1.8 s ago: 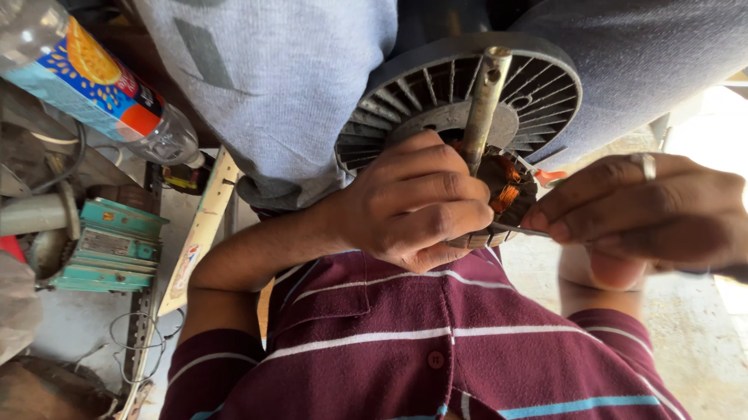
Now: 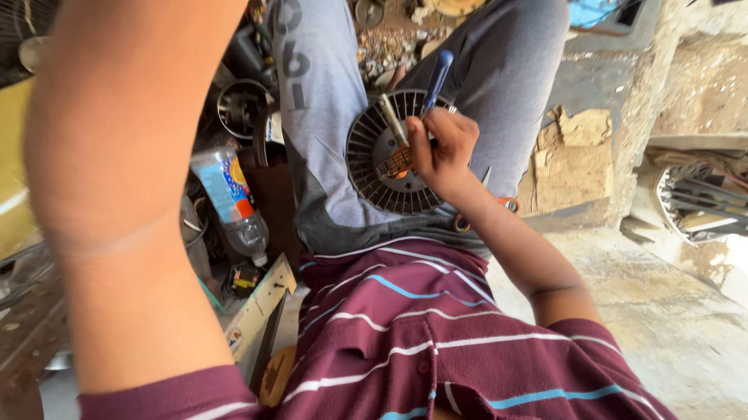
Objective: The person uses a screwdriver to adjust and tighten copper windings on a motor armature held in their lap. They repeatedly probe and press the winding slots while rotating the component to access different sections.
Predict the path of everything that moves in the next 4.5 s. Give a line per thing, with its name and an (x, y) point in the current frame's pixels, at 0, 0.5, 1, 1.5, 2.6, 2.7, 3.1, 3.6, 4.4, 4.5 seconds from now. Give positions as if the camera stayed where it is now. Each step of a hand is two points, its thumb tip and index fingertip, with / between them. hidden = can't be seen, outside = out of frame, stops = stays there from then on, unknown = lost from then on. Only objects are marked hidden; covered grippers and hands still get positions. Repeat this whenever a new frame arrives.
copper-wound motor armature with shaft: (403, 157) (408, 159) (401, 165) (402, 138) (417, 134) (419, 138) (409, 146) (407, 141) (417, 128) (417, 127)
blue-handled screwdriver: (434, 91) (438, 97) (459, 86) (483, 73) (489, 115) (493, 119) (454, 120) (439, 87) (458, 51) (460, 48)
right hand: (411, 116)/(429, 139) (416, 118)/(435, 141) (427, 116)/(428, 128) (444, 100)/(443, 109) (416, 124)/(429, 130) (419, 122)/(434, 129) (422, 135)/(431, 145) (416, 118)/(429, 129) (425, 86)/(439, 82) (431, 82)/(430, 98)

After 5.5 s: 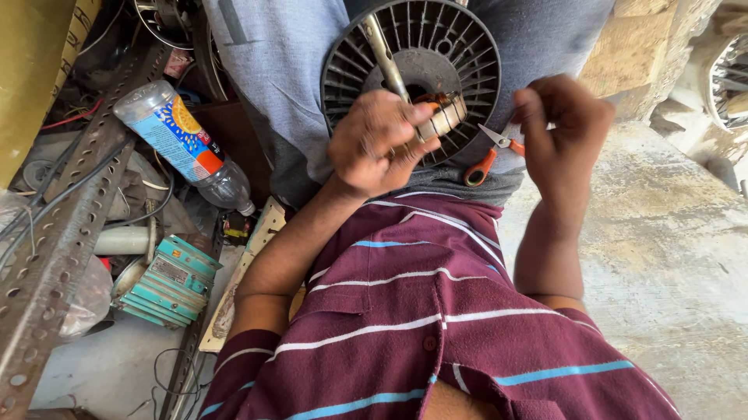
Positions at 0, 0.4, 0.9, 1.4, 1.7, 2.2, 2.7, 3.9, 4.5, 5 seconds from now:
copper-wound motor armature with shaft: (423, 120) (440, 164) (467, 189) (441, 161) (419, 116) (408, 103) (402, 114) (392, 114) (400, 112) (411, 166)
blue-handled screwdriver: (469, 69) (466, 84) stops
left hand: (436, 146)/(409, 125) (445, 203)/(445, 207) (429, 261)/(413, 231) (460, 205)/(464, 180) (434, 154)/(444, 134) (402, 141)/(393, 123) (419, 135)/(418, 131) (372, 112)/(364, 80) (415, 140)/(415, 103) (366, 99)/(393, 97)
right hand: (516, 95)/(520, 107) (560, 161)/(499, 105) (518, 247)/(478, 93) (433, 213)/(474, 136) (455, 156)/(471, 130) (426, 147)/(430, 145) (447, 120)/(443, 104) (427, 127)/(433, 125) (533, 151)/(544, 147) (452, 188)/(471, 133)

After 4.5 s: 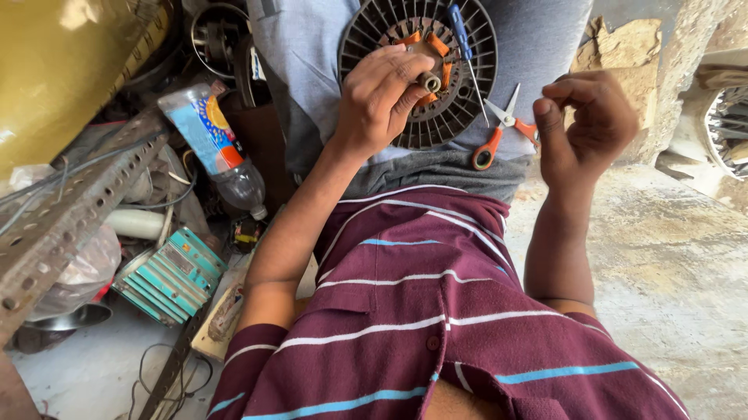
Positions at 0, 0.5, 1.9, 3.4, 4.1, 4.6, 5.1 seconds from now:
copper-wound motor armature with shaft: (415, 65) (425, 112) (430, 65) stops
blue-handled screwdriver: (467, 57) (467, 57) (467, 57) (583, 95) (537, 89) (500, 133) (511, 107)
left hand: (428, 91)/(429, 60) (386, 61)/(410, 57) (338, 38)/outside (437, 61)/outside (438, 66)/(411, 12) (439, 65)/(420, 14) (436, 68)/(419, 20)
right hand: (535, 98)/(545, 98) (462, 120)/(477, 70) (534, 88)/(542, 71) (506, 105)/(517, 99) (475, 77)/(483, 69) (456, 83)/(466, 85) (444, 77)/(472, 83)

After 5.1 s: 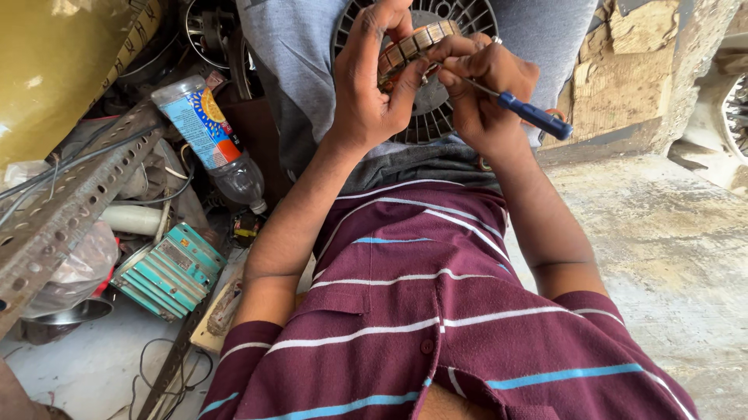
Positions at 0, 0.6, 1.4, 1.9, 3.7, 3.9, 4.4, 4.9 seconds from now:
copper-wound motor armature with shaft: (415, 52) (409, 50) (404, 58) (414, 54) (418, 75) (434, 51) (423, 54) (422, 53)
blue-handled screwdriver: (505, 100) (501, 100) (461, 75) (570, 40) (498, 50) stops
flat blade with yellow handle: hidden hidden hidden hidden hidden (528, 59) (453, 94) (439, 85)
left hand: (428, 56)/(408, 4) (417, 54)/outside (423, 55)/(396, 4) (422, 67)/(390, 1) (391, 97)/(406, 73) (404, 79)/(417, 48) (402, 69)/(419, 40) (402, 69)/(417, 41)
right hand: (437, 66)/(466, 72) (437, 70)/(452, 71) (427, 61)/(432, 66) (492, 67)/(514, 83) outside (528, 60)/(520, 60) (449, 101)/(449, 74) (438, 100)/(436, 76)

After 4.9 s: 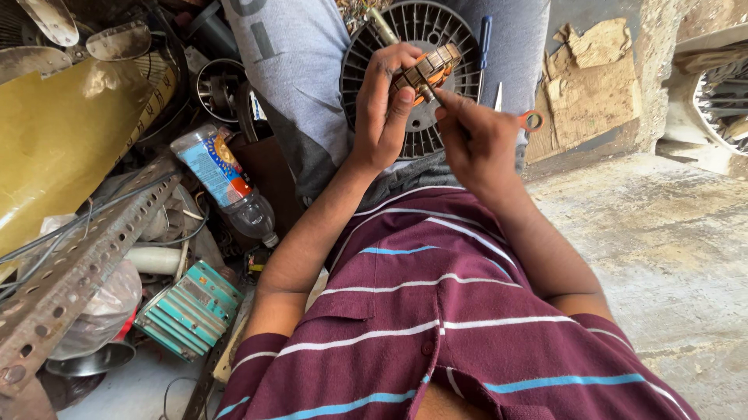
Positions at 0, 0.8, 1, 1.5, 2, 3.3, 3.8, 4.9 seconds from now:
copper-wound motor armature with shaft: (423, 73) (421, 82) (421, 74) (422, 82) (424, 67) (433, 57) (427, 52) (424, 65)
flat blade with yellow handle: (442, 98) hidden hidden hidden hidden (445, 104) (437, 95) (515, 111)
left hand: (409, 89)/(417, 65) (417, 56)/(414, 69) (413, 47)/(413, 64) (419, 64)/(409, 64) (398, 60)/(404, 58) (427, 94)/(410, 53) (423, 77)/(400, 49) (445, 71)/(423, 8)
right hand: (443, 112)/(438, 91) (430, 103)/(435, 106) (432, 102)/(435, 97) (431, 97)/(444, 108) (434, 100)/(456, 120) (443, 113)/(445, 102) (442, 111)/(444, 103) (523, 118)/(512, 115)

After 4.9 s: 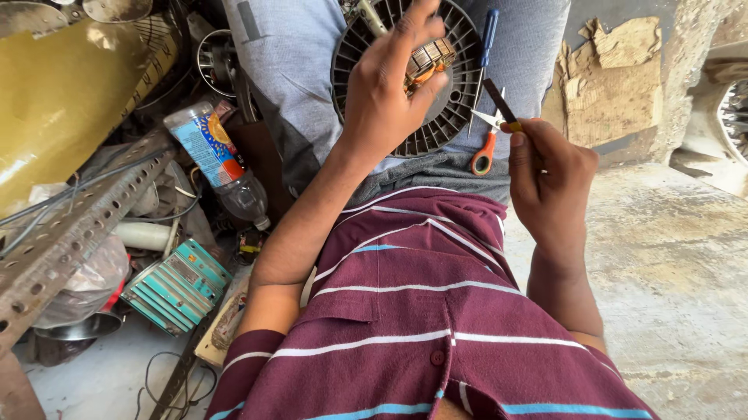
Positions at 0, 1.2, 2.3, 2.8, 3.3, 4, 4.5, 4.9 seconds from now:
copper-wound motor armature with shaft: (421, 64) (421, 69) (426, 71) (424, 71) (420, 70) (436, 67) stops
flat blade with yellow handle: (512, 123) (461, 101) (451, 92) (449, 94) (474, 92) (510, 88) (479, 105) (473, 112)
left hand: (444, 73)/(423, 4) (388, 66)/(390, 27) (410, 46)/(411, 55) (417, 47)/(416, 50) (418, 41)/(405, 52) (441, 66)/(435, 20) (446, 81)/(432, 38) (440, 87)/(427, 39)
right hand: (519, 131)/(509, 127) (462, 106)/(458, 100) (450, 111)/(458, 96) (449, 107)/(455, 99) (457, 103)/(462, 109) (509, 89)/(507, 99) (482, 109)/(484, 106) (478, 115)/(476, 117)

